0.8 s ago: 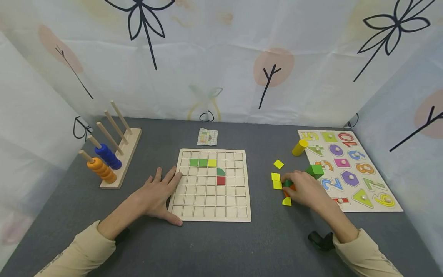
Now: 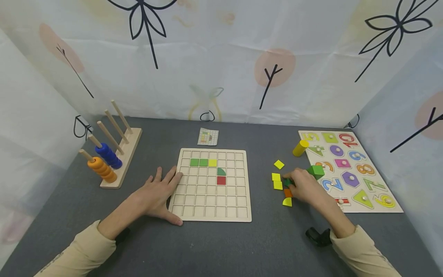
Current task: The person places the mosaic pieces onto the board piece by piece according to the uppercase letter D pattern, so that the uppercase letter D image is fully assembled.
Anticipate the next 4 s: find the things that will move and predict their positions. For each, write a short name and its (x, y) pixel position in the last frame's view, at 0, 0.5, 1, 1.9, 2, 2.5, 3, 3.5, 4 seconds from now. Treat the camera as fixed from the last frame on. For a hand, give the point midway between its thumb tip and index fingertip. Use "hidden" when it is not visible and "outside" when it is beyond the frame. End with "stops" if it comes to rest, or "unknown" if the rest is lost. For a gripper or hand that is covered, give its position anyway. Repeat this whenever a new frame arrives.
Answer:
dark green quarter-circle tile: (286, 182) (286, 180) (286, 180) (285, 179) (285, 178) (268, 177) (239, 182) (222, 189) (221, 189)
right hand: (285, 184) (283, 183) (281, 183) (280, 182) (279, 180) (263, 178) (234, 186) (215, 193) (216, 194)

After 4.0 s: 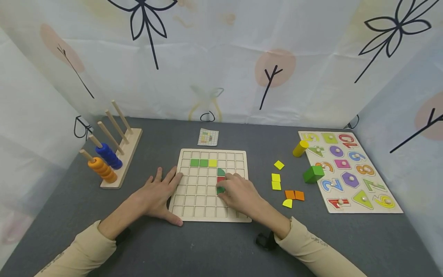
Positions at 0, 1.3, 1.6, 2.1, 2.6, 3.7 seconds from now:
yellow quarter-circle tile: (287, 203) (287, 203) (287, 203) (287, 203) (288, 205) (261, 206)
right hand: (216, 194) (240, 194) (260, 202) (281, 216) (286, 210) (264, 217)

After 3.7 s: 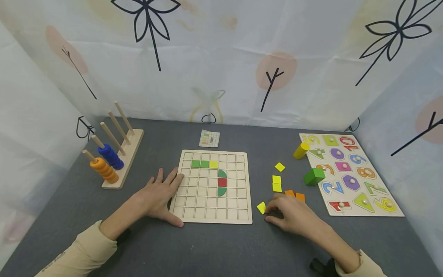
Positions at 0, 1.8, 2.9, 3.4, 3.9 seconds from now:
yellow quarter-circle tile: (262, 208) (244, 200) (211, 200) stops
right hand: (265, 219) (239, 204) (206, 206) stops

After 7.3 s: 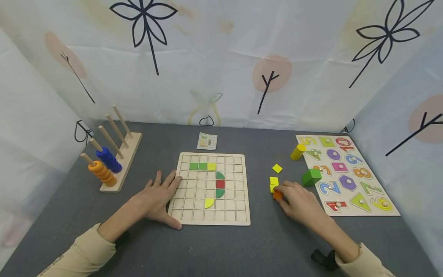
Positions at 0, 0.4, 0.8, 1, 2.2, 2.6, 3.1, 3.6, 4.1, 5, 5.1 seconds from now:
orange square tile: (278, 195) (262, 194) (247, 193) (237, 192) (199, 202) stops
right hand: (275, 197) (259, 197) (244, 196) (234, 196) (197, 205) (197, 206) (197, 206) (205, 200) (242, 198) (286, 202) (287, 202)

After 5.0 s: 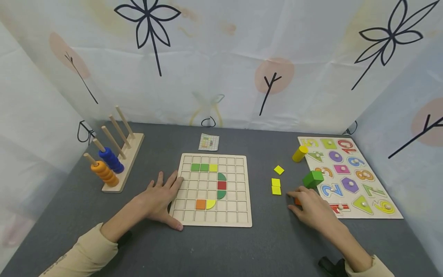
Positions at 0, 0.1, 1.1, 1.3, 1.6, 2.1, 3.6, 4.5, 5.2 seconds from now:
orange square tile: (298, 202) (298, 202) (287, 198) (278, 196) (263, 194) (231, 193) (189, 204) stops
right hand: (287, 204) (289, 204) (282, 201) (274, 199) (259, 198) (228, 197) (189, 206) (195, 197) (238, 191)

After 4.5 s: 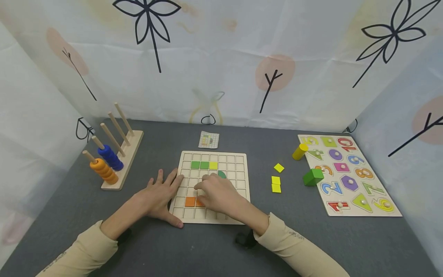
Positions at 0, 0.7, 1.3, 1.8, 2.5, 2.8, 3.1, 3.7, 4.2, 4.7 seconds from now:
yellow square tile: (276, 188) (276, 188) (279, 190) (274, 193) (269, 191) (259, 189) (245, 186) (217, 185) (198, 189) (191, 191)
right hand: (195, 195) (238, 189) (270, 194) (271, 195) (266, 194) (256, 191) (243, 189) (214, 189) (196, 191) (189, 194)

